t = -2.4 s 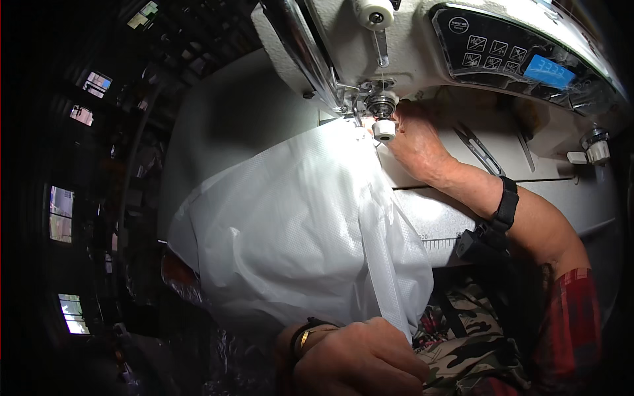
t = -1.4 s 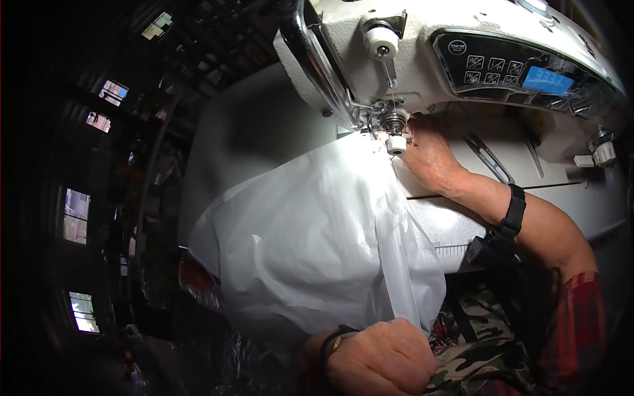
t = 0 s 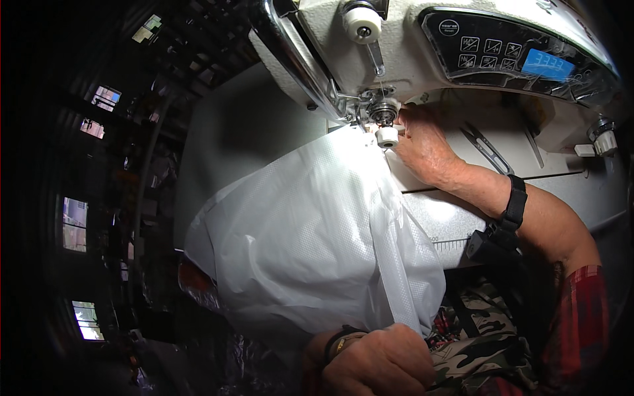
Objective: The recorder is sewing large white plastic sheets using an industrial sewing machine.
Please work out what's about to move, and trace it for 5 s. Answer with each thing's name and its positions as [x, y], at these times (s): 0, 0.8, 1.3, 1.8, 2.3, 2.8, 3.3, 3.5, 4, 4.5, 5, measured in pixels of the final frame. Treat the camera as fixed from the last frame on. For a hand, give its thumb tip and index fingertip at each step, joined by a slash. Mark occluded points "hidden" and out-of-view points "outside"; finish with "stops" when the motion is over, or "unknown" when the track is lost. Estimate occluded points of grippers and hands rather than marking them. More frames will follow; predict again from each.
thin white sewing thread: hidden hidden hidden hidden hidden hidden hidden hidden [374, 154] [381, 175] [360, 162]
left hand: outside outside outside outside outside outside outside [377, 312]/[379, 310] [367, 175]/[368, 174] [380, 185]/[381, 181] [333, 186]/[333, 183]
right hand: [381, 140]/[388, 129] [378, 139]/[386, 128] [380, 139]/[388, 130] [381, 139]/[390, 130] [382, 139]/[389, 128] [379, 138]/[387, 130] [380, 139]/[387, 129] [381, 137]/[389, 130] [388, 144]/[381, 138] [388, 175]/[379, 177] [393, 124]/[384, 138]

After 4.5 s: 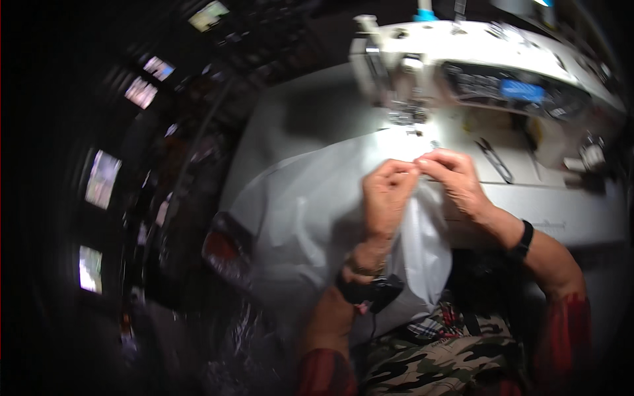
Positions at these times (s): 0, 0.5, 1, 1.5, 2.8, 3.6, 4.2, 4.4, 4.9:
thin white sewing thread: [416, 164] [401, 155] [383, 133] [386, 134] [383, 129] stops
left hand: [414, 172]/[415, 170] [380, 165]/[380, 163] [373, 141]/[370, 141] [376, 138]/[373, 133] [371, 130]/[369, 126] [371, 129]/[369, 126] [371, 132]/[371, 128] [370, 130]/[369, 127] [370, 127]/[369, 122]
right hand: [421, 163]/[414, 166] [429, 132]/[422, 143] [426, 131]/[421, 125] [420, 135]/[418, 128] [415, 134]/[415, 131] [413, 131]/[414, 129] stops

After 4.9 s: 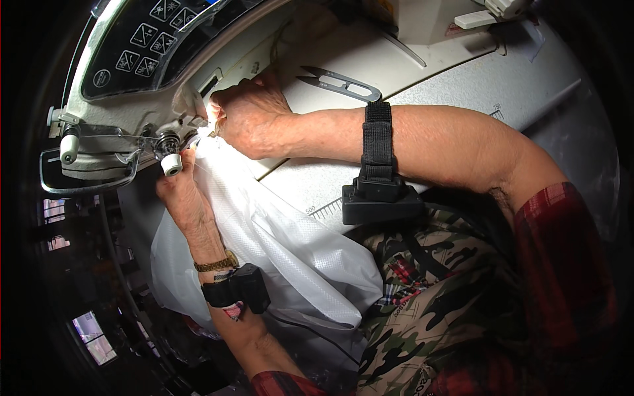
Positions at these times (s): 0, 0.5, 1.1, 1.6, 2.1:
thin white sewing thread: [197, 143] [199, 141] [210, 133] [210, 132] [215, 124]
left hand: [186, 150]/[183, 145] [191, 150]/[188, 147] [204, 141]/[199, 143] [206, 134]/[205, 139] [209, 131]/[206, 135]
right hand: [223, 117]/[228, 114] [221, 124]/[223, 119] [215, 133]/[224, 112] [212, 130]/[224, 114] [222, 123]/[231, 111]

